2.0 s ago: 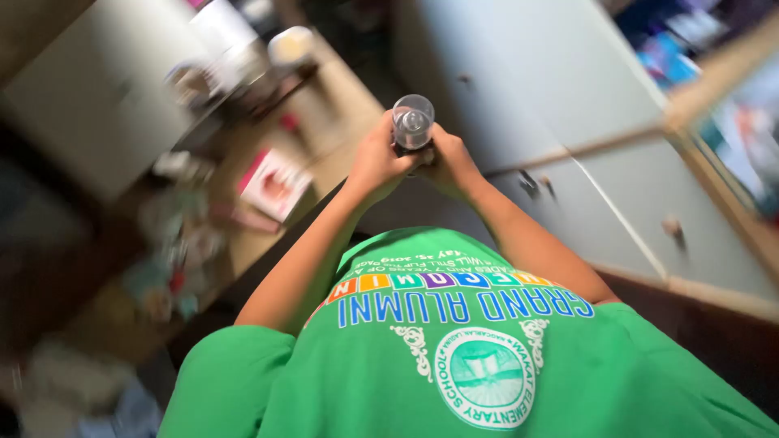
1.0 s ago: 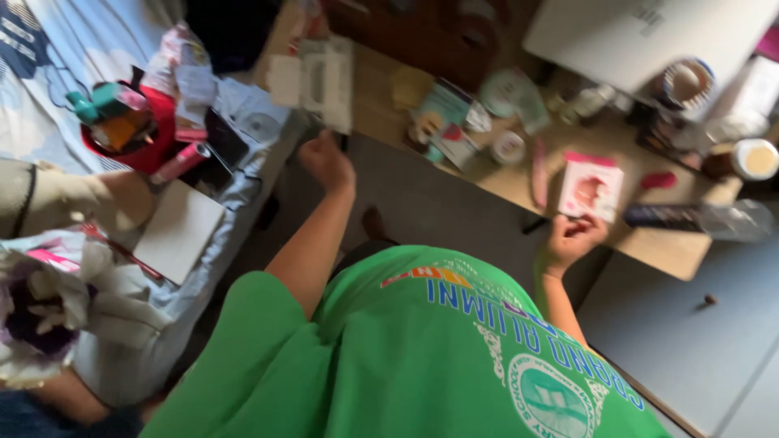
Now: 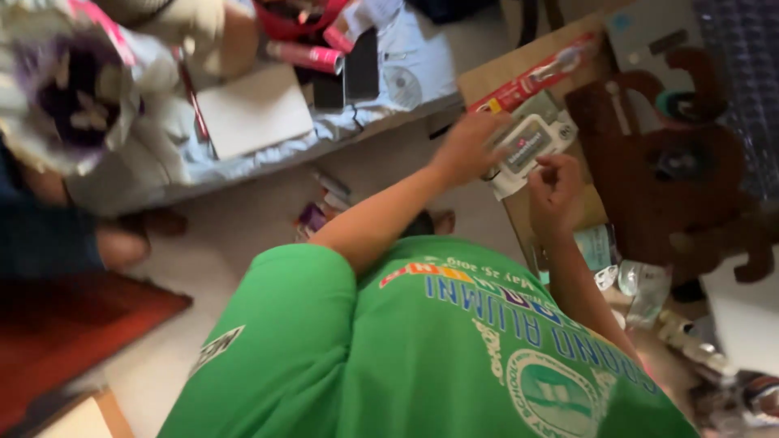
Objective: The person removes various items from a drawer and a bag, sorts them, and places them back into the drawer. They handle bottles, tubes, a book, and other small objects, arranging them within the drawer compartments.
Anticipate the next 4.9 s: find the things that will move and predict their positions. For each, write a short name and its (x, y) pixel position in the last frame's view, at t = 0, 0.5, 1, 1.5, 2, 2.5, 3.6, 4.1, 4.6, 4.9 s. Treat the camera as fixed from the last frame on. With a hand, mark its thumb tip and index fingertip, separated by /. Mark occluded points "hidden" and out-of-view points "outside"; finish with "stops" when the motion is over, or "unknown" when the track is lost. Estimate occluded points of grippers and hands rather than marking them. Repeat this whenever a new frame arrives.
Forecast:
tall pink spray bottle with white top: (306, 56) (306, 56) (305, 53) (304, 87) (351, 31) (447, 33) outside outside outside outside
left hand: (509, 157)/(509, 122) (344, 105)/(348, 115) (327, 45)/(314, 72) (313, 105)/(292, 91) (335, 86)/(305, 53) (345, 25)/(357, 9) outside outside outside outside
right hand: (533, 174)/(541, 162) (405, 113)/(407, 93) (363, 81)/(365, 66) (341, 83)/(344, 65) (352, 41)/(359, 32) (495, 29)/(472, 34) outside outside outside outside

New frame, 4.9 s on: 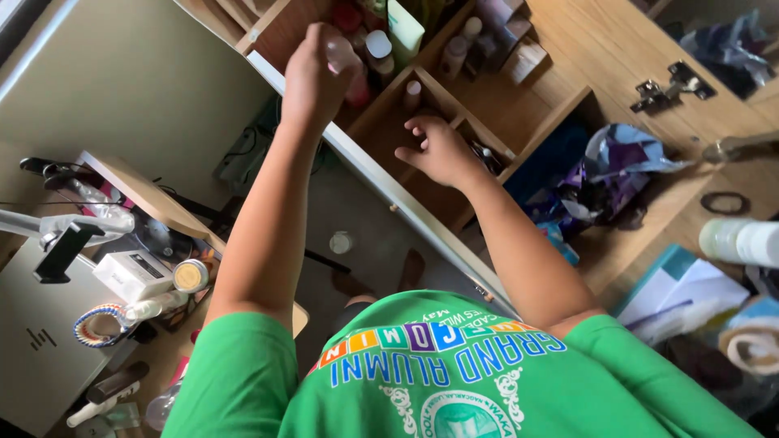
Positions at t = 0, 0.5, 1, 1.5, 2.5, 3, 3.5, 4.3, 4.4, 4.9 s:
tall pink spray bottle with white top: (347, 68) (368, 67) (367, 69) (367, 69) hidden hidden hidden hidden hidden hidden
left hand: (354, 64)/(335, 33) (365, 64)/(356, 47) (359, 68)/(333, 36) (304, 319)/(292, 306) outside outside outside outside outside outside
right hand: (398, 154)/(409, 125) (384, 149)/(393, 117) (368, 158)/(371, 126) (298, 287)/(312, 277) outside outside outside outside outside outside

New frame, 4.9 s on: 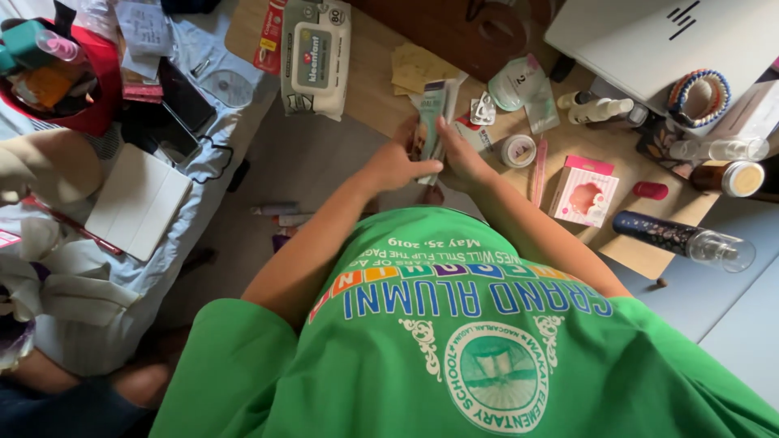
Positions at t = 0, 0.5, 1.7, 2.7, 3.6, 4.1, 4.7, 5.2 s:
Padre Pio booklet: (435, 128) (431, 121) (306, 172) (372, 137) (442, 151) (549, 203) (558, 195) (556, 186)
left hand: (439, 167)/(421, 108) (411, 144)/(411, 111) (325, 201)/(296, 168) (349, 171)/(348, 134) (421, 149)/(424, 144) (487, 130)/(496, 111) (494, 96)/(493, 93) (441, 108)/(458, 89)
right hand: (443, 118)/(414, 126) (452, 110)/(418, 116) (311, 155)/(295, 187) (398, 123)/(364, 130) (451, 165)/(444, 178) (547, 218)/(532, 218) (559, 210)/(541, 203) (556, 201)/(538, 195)

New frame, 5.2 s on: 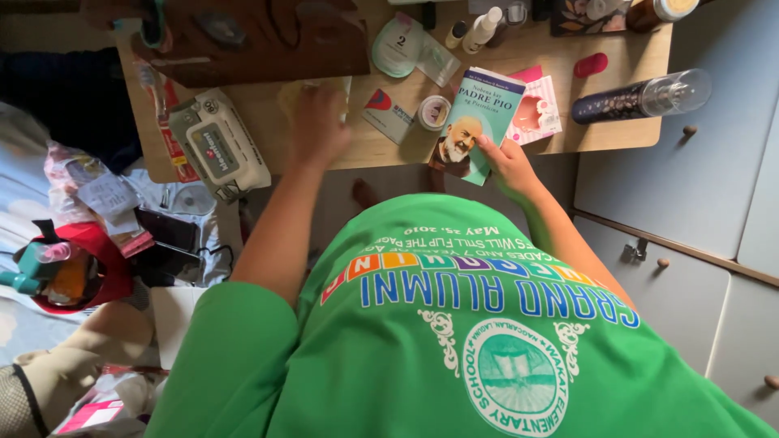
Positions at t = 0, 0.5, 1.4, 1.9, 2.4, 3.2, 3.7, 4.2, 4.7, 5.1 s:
Padre Pio booklet: (477, 125) (485, 122) (466, 118) (462, 110) (524, 128) (541, 204) (553, 210) (683, 232) outside outside
gray card with red logo: (388, 116) (394, 120) (386, 126) (411, 121) (406, 123) (383, 123) (370, 123) stops
left hand: (338, 119)/(340, 95) (381, 125)/(377, 92) (378, 130)/(374, 108) (417, 130)/(412, 102) (407, 143)/(406, 101) (427, 130)/(422, 97) (432, 139)/(453, 98) (694, 232)/(745, 182) outside outside
right hand: (483, 140)/(468, 142) (491, 134)/(475, 135) (470, 131)/(460, 142) (468, 127)/(459, 140) (523, 141)/(507, 144) (540, 219)/(522, 213) (551, 224)/(530, 221) (678, 248)/(655, 239) outside outside

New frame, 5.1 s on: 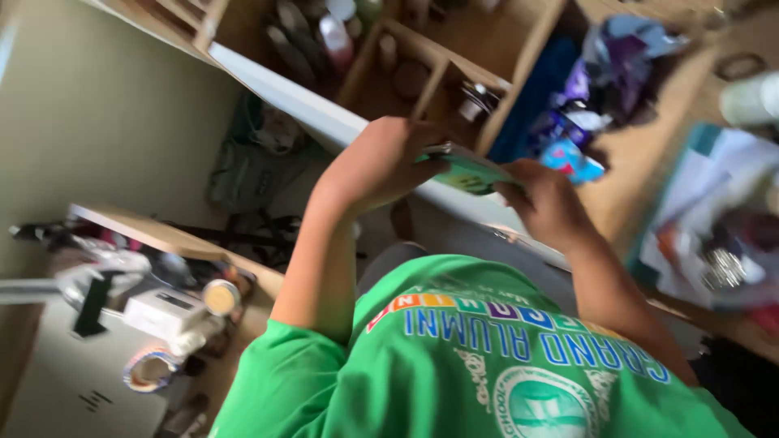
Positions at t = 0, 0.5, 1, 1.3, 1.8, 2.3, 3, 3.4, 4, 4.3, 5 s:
Padre Pio booklet: (467, 170) (316, 28) (320, 49) (330, 76) (344, 82) (326, 50) hidden hidden hidden hidden hidden
left hand: (442, 164)/(447, 136) (290, 7)/(300, 7) (292, 37)/(296, 38) (315, 70)/(317, 74) (338, 104)/(330, 104) (319, 38)/(299, 32) (349, 288)/(373, 277) (353, 436)/(381, 392) outside outside outside
right hand: (498, 184)/(495, 177) (429, 74)/(430, 30) (402, 93)/(397, 63) (389, 96)/(385, 69) (385, 102)/(384, 78) (400, 128)/(394, 96) (358, 363)/(323, 333) (353, 321)/(341, 311) outside outside outside

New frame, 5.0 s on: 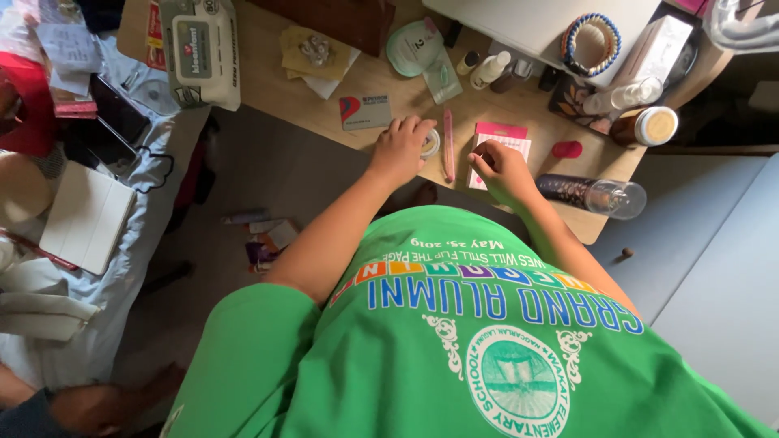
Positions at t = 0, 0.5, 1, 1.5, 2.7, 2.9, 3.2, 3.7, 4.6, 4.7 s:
left hand: (423, 160)/(433, 122) (472, 106)/(465, 80) (358, 137)/(341, 123) (267, 174)/(255, 157) (142, 229)/(134, 224) (159, 222)/(153, 217) (167, 195)/(160, 190) (76, 151)/(90, 152) outside outside
right hand: (470, 158)/(478, 158) (478, 171)/(490, 166) (451, 151)/(455, 151) (314, 149)/(318, 145) (96, 186)/(95, 177) (105, 176)/(109, 168) (94, 126)/(93, 116) (97, 64)/(102, 61) (13, 76)/(18, 67) outside

